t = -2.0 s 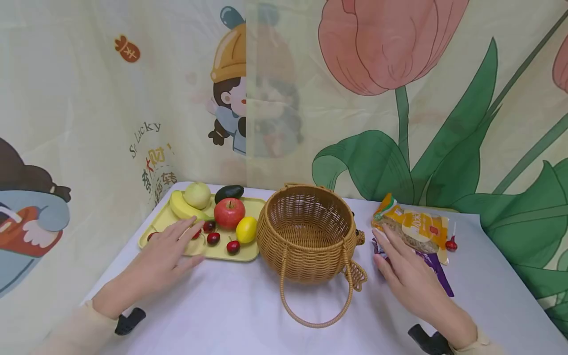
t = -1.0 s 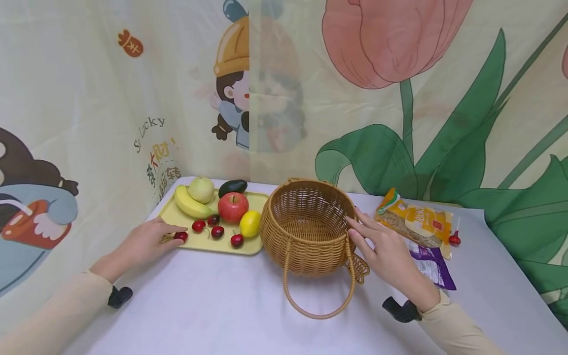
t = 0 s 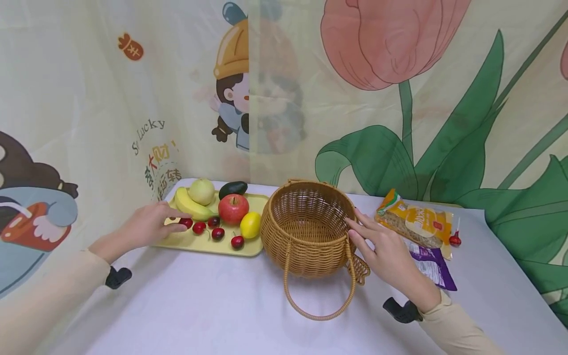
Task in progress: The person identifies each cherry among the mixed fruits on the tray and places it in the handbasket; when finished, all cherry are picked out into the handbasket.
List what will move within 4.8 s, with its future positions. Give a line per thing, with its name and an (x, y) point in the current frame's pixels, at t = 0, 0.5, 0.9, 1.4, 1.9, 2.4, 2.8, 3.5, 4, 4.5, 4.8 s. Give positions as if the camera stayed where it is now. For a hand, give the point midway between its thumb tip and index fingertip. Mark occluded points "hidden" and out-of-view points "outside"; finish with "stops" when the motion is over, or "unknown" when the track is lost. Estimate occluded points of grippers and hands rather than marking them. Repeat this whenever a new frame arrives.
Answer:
red cherry: (186, 223) (240, 186) (294, 192) (328, 205) (330, 218) (313, 236) stops
left hand: (187, 226) (241, 189) (295, 194) (330, 207) (333, 220) (337, 218) (343, 199) (223, 218) (161, 233) stops

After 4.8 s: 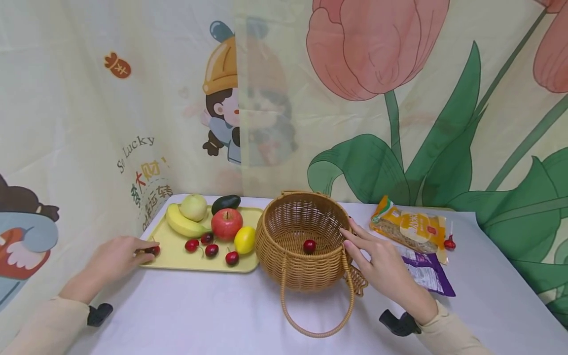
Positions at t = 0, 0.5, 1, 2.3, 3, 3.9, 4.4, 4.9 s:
red cherry: (153, 250) (150, 251) (145, 232) (308, 210) (320, 216) (320, 254) stops
left hand: (153, 253) (150, 254) (146, 236) (307, 215) (322, 222) (328, 223) (313, 194) (207, 231)

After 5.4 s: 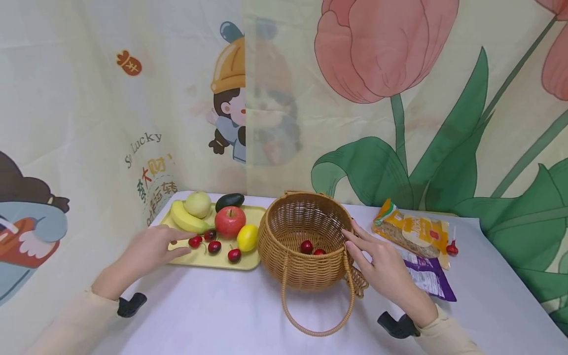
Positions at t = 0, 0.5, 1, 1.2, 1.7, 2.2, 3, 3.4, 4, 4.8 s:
red cherry: (195, 242) (195, 241) (192, 245) (192, 245) (192, 245) (196, 233) (276, 195) (308, 194) (324, 209) (324, 221)
left hand: (192, 245) (200, 246) (193, 252) (195, 251) (196, 250) (200, 238) (279, 204) (304, 204) (324, 216) (324, 228)

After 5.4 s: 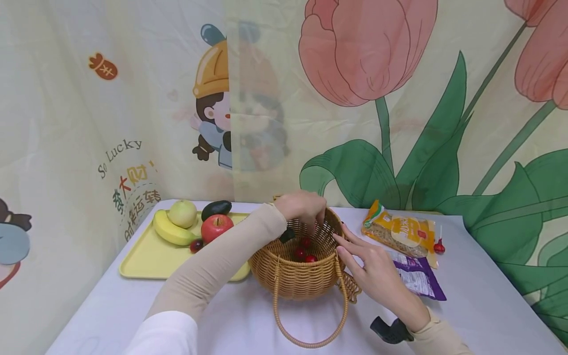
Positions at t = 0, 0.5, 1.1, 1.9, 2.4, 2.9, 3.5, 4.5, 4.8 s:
deep red cherry: (201, 259) (201, 259) (201, 259) (201, 259) (201, 259) (201, 259) (201, 258) (183, 251) (201, 229)
left hand: (316, 232) (325, 222) (294, 219) (201, 240) (198, 261) (202, 261) (201, 261) (182, 253) (201, 233)

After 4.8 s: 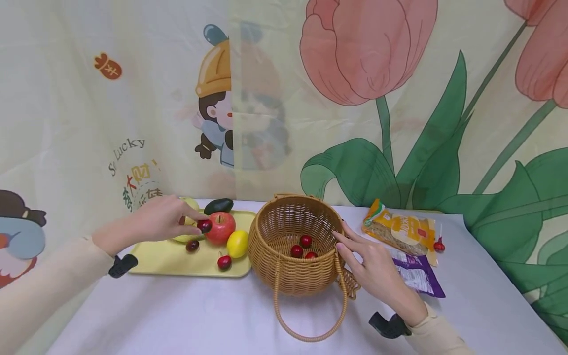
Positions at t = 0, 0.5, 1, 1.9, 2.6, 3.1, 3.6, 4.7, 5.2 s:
deep red cherry: (204, 226) (254, 194) (298, 204) (314, 222) (315, 228) hidden hidden hidden hidden
left hand: (203, 230) (252, 200) (297, 210) (315, 227) (315, 231) (321, 226) (317, 206) (175, 255) (192, 248)

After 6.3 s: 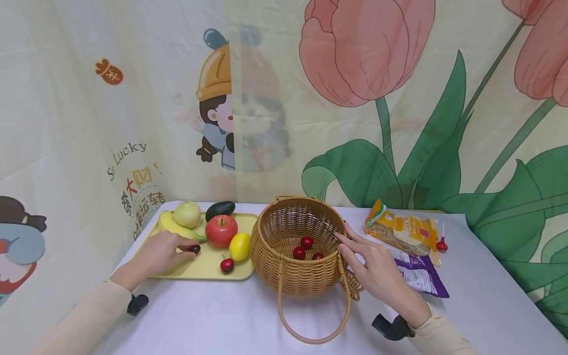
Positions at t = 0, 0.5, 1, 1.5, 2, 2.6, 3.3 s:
dark maroon cherry: (193, 249) (190, 240) (238, 226) (289, 212) (313, 219) (328, 233) (323, 249)
left hand: (196, 253) (191, 245) (238, 231) (289, 216) (312, 225) (326, 238) (326, 235)

